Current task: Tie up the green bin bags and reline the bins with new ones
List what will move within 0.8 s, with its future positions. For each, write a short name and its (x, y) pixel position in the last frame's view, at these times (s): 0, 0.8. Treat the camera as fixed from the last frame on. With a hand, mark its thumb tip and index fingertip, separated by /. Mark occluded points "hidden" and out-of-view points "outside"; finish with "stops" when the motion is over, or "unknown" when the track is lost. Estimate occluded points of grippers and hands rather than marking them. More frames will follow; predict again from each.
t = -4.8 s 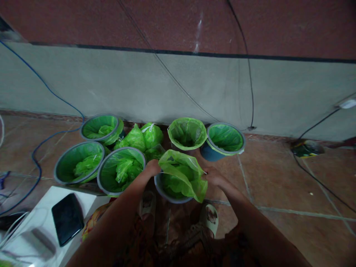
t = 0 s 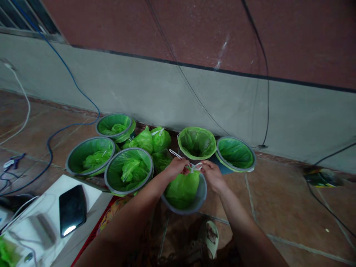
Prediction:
left hand: (188, 162)/(190, 167) (195, 169)/(197, 172)
right hand: (200, 164)/(199, 167) (201, 163)/(197, 156)

